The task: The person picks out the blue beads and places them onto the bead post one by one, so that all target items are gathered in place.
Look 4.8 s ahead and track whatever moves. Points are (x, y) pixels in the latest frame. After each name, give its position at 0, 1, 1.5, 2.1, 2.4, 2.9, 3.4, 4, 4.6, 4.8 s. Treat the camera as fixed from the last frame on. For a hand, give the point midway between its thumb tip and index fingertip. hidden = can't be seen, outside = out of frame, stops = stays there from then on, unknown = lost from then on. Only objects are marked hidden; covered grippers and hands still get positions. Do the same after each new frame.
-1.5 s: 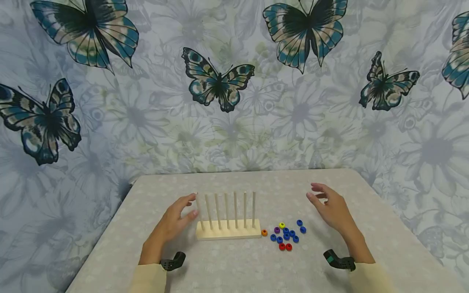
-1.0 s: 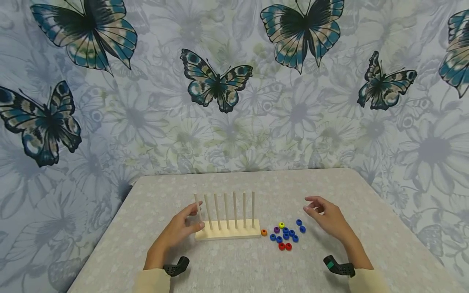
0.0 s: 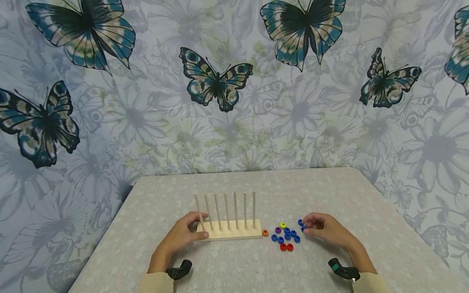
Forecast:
blue bead: (303, 230) (304, 229) (304, 229) (305, 229) (306, 228) (305, 221) (293, 209) (280, 193) (269, 182) (266, 182)
right hand: (298, 228) (298, 230) (296, 230) (298, 230) (299, 228) (297, 221) (286, 209) (274, 194) (262, 183) (260, 182)

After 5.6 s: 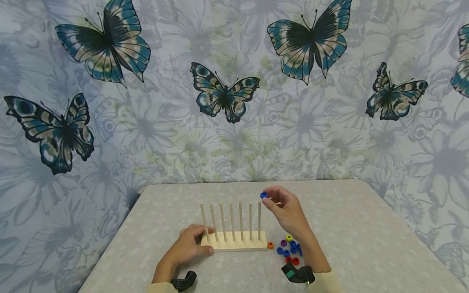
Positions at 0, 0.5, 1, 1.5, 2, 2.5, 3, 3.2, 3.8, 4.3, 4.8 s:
blue bead: (264, 195) (260, 198) (260, 198) (259, 202) (259, 204) (259, 205) (258, 215) (257, 238) stops
right hand: (257, 196) (253, 199) (253, 201) (252, 204) (252, 205) (253, 207) (253, 207) (255, 205) (269, 204) (291, 198) (301, 201)

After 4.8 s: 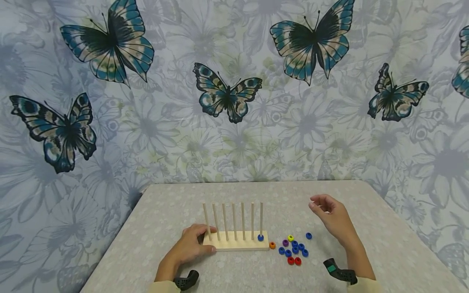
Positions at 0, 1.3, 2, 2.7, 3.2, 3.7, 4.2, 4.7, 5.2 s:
blue bead: (309, 236) (309, 236) (306, 240) (306, 239) (307, 230) (305, 215) (300, 199) (285, 194) (282, 190)
right hand: (304, 202) (297, 227) (299, 240) (299, 241) (299, 231) (296, 217) (292, 200) (277, 194) (274, 191)

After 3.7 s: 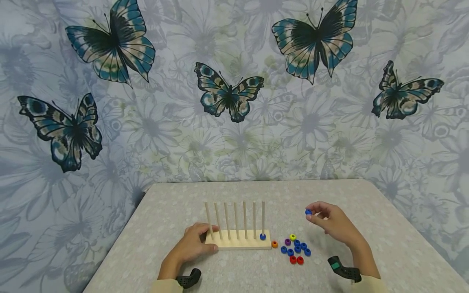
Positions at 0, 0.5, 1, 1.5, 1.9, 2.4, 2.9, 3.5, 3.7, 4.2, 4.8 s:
blue bead: (309, 212) (304, 196) (290, 192) (287, 188) (280, 189) (271, 195) (266, 198) (265, 199) (263, 199) (263, 201) (263, 203)
right hand: (300, 214) (295, 197) (281, 191) (278, 189) (272, 190) (263, 196) (257, 199) (256, 201) (255, 200) (255, 202) (255, 204)

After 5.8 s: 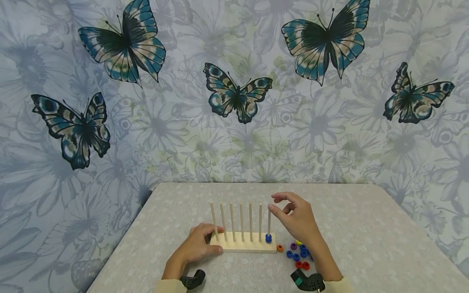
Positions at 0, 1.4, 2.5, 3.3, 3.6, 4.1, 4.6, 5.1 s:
right hand: (264, 203) (299, 214) (306, 237) (306, 254) stops

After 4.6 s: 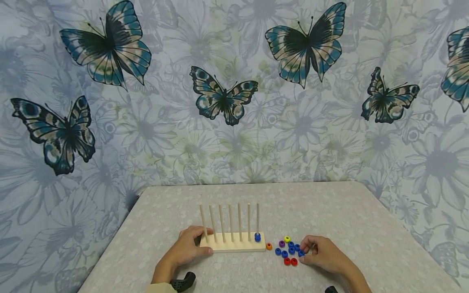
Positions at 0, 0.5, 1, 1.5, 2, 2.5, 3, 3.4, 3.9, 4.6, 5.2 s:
blue bead: (301, 253) (303, 250) (303, 243) (301, 229) (296, 216) (286, 206) (278, 199) (270, 194) (264, 196) (260, 198) (258, 199)
right hand: (294, 254) (295, 252) (295, 245) (293, 232) (287, 216) (278, 207) (270, 200) (263, 195) (257, 198) (252, 199) (250, 200)

